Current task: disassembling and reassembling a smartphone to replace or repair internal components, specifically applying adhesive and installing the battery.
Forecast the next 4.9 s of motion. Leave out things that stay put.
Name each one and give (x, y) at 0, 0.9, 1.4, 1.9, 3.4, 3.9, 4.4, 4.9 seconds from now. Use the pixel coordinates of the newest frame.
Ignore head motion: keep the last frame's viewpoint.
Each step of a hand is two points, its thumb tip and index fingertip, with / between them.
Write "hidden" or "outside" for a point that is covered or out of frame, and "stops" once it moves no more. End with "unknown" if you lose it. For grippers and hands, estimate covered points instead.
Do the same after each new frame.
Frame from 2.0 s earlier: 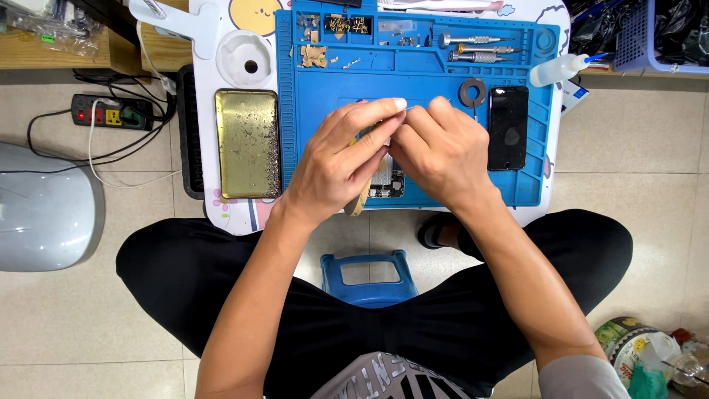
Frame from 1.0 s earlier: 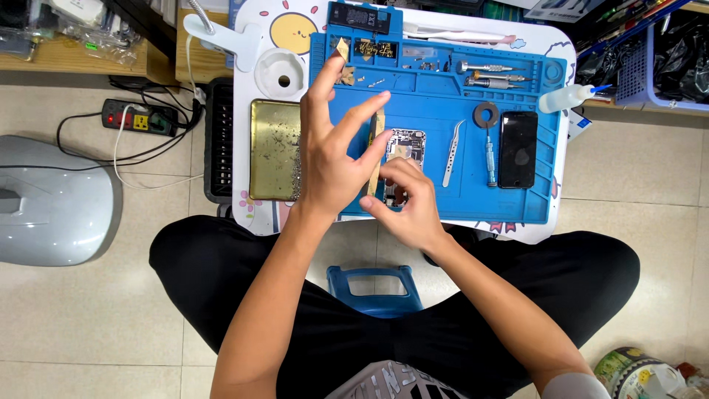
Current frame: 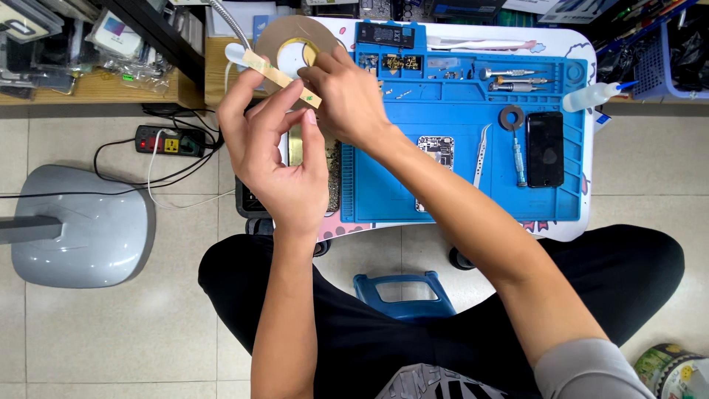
brown tape roll: (299, 55) (307, 70) stops
tan adhesive tape strip: (282, 79) (457, 125) (463, 129) (460, 143) (448, 188) (451, 191) (452, 191) (452, 184)
left hand: (300, 107)/(296, 85) (446, 154)/(471, 138) (450, 161)/(474, 140) (441, 167)/(475, 156) (446, 174)/(451, 169) (447, 179)/(450, 176) (448, 180)/(450, 172) (445, 179)/(451, 156)
right hand: (308, 98)/(313, 85) (596, 171)/(593, 164) (596, 154)/(590, 144) (461, 168)/(460, 159) (456, 179)/(455, 164) (451, 175)/(449, 169) (449, 169)/(448, 168) (454, 178)/(451, 174)

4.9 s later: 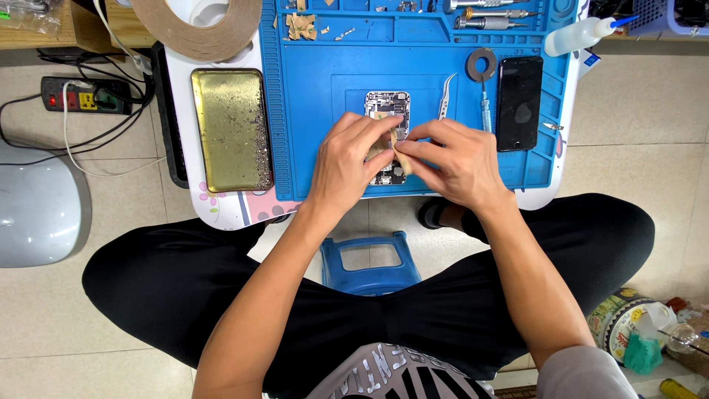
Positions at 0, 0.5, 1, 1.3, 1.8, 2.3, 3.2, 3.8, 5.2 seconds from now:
opened phone chassis: (387, 135) (387, 135) (390, 140) (383, 147) (388, 150) (388, 150) (380, 145) (364, 144) (359, 143)
tan adhesive tape strip: (401, 158) (475, 99) (428, 116) (408, 98) (407, 135) (404, 146) (395, 137) (364, 141) (357, 141)
left hand: (395, 151)/(399, 123) (351, 158)/(366, 142) (372, 176)/(369, 162) (383, 191)/(379, 175) (378, 124)/(398, 156) (377, 138)/(384, 144) (360, 170)/(359, 123) (345, 172)/(349, 127) (341, 170)/(341, 149)
right hand: (402, 153)/(399, 147) (476, 99)/(462, 80) (438, 115)/(426, 106) (416, 97)/(391, 98) (412, 131)/(411, 122) (411, 148)/(403, 108) (403, 131)/(400, 132) (373, 142)/(371, 141) (369, 139)/(369, 136)

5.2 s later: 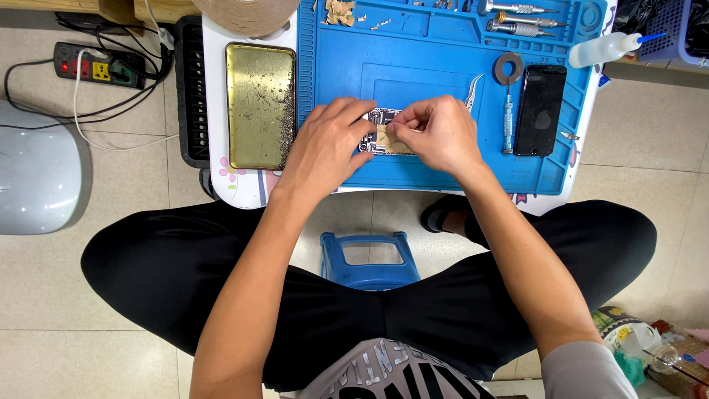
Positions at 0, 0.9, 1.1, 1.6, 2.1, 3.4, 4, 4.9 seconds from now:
tan adhesive tape strip: (384, 130) (385, 130) (386, 129) (385, 130) (388, 130) (392, 130) (395, 131) (402, 132)
left hand: (366, 157)/(369, 135) (365, 156)/(376, 132) (367, 156)/(379, 133) (366, 157)/(376, 137) (366, 156)/(376, 138) (366, 157)/(376, 137) (366, 157)/(376, 137) (369, 154)/(391, 136)
right hand: (397, 129)/(396, 127) (396, 128)/(397, 128) (397, 127)/(397, 127) (394, 129)/(397, 129) (407, 130)/(407, 126) (413, 130)/(412, 130) (423, 132)/(420, 132) (419, 134)/(418, 128)

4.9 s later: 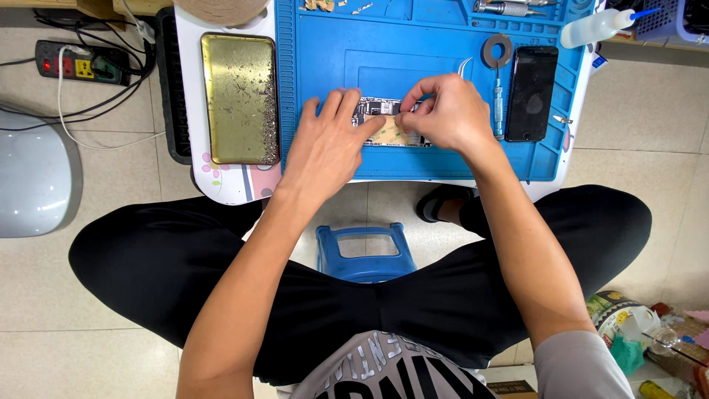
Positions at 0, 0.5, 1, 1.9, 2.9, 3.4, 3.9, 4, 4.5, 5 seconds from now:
left hand: (356, 144)/(377, 124) (361, 131)/(385, 122) (370, 133)/(390, 124) (374, 139)/(399, 121) (371, 148)/(411, 121) (370, 145)/(417, 118) (363, 141)/(384, 125) (359, 134)/(370, 126) (339, 125)/(369, 104) (367, 86)/(333, 6)
right hand: (406, 121)/(405, 115) (409, 121)/(406, 116) (411, 121)/(410, 113) (415, 122)/(417, 114) (440, 123)/(439, 116) (433, 125)/(434, 116) (432, 125)/(434, 117) (433, 124)/(435, 116) (419, 152)/(418, 89) (409, 139)/(426, 97)

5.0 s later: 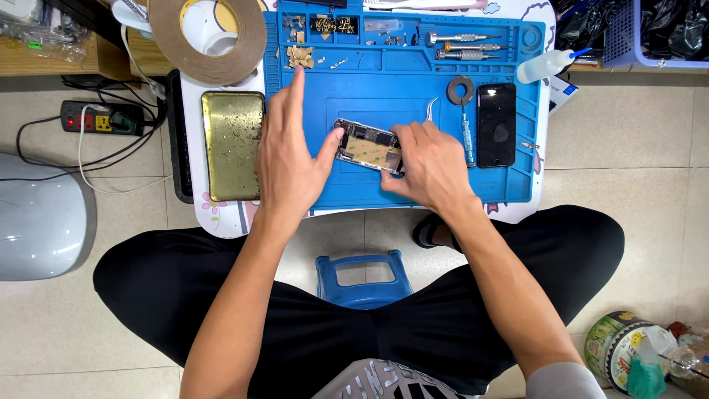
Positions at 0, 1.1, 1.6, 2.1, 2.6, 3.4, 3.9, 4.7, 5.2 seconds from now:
opened phone chassis: (370, 147) (364, 138) (370, 150) (383, 167) (377, 163) (384, 167) stops
curved metal tweezers: (430, 110) (430, 110) (438, 129) (374, 192) (378, 194) (367, 199) stops
left hand: (339, 129)/(303, 69) (354, 117)/(375, 111) (335, 122)/(391, 120) (358, 139)/(405, 153) (355, 142)/(383, 129) (360, 144)/(401, 143) (358, 141)/(404, 148) (359, 140)/(408, 156) (361, 140)/(409, 156)
right hand: (385, 171)/(397, 134) (425, 126)/(443, 104) (445, 130)/(432, 121) (389, 193)/(381, 185) (385, 192)/(377, 191) (384, 197)/(374, 197) stops

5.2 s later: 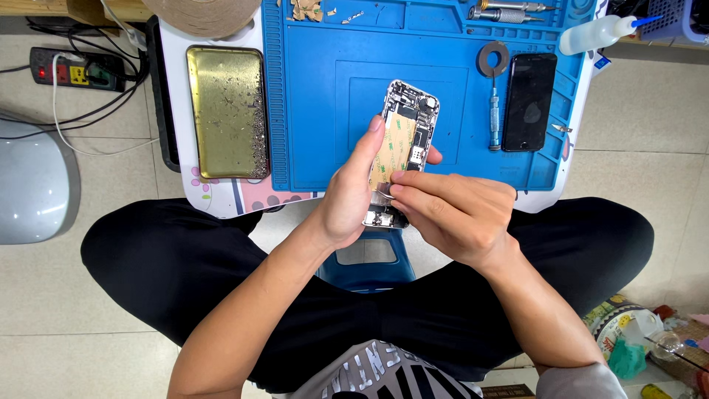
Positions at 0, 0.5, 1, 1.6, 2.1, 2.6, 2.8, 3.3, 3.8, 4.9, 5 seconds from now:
opened phone chassis: (400, 153) (400, 153) (405, 162) (410, 168) (412, 171) (394, 153) stops
curved metal tweezers: (385, 194) (399, 186) (456, 108) outside (330, 17) (438, 45) (465, 94) (394, 186) stops
tan tape backing strip: hidden (385, 155) (423, 112) outside outside outside stops
left hand: (380, 122)/(432, 142) (373, 116)/(435, 142) (381, 120)/(431, 133) (383, 139)/(426, 129) (393, 146)/(437, 123) (368, 126)/(421, 118) (360, 120)/(420, 105) (361, 117)/(428, 127) (362, 119)/(415, 111) stops
right hand: (401, 192)/(392, 193) (407, 183)/(400, 186) (464, 108)/(454, 110) outside (312, 9)/(315, 7) (419, 44)/(421, 25) (457, 99)/(463, 79) (413, 184)/(404, 185) (410, 184)/(400, 188) (410, 184)/(398, 183) (408, 185)/(398, 182)

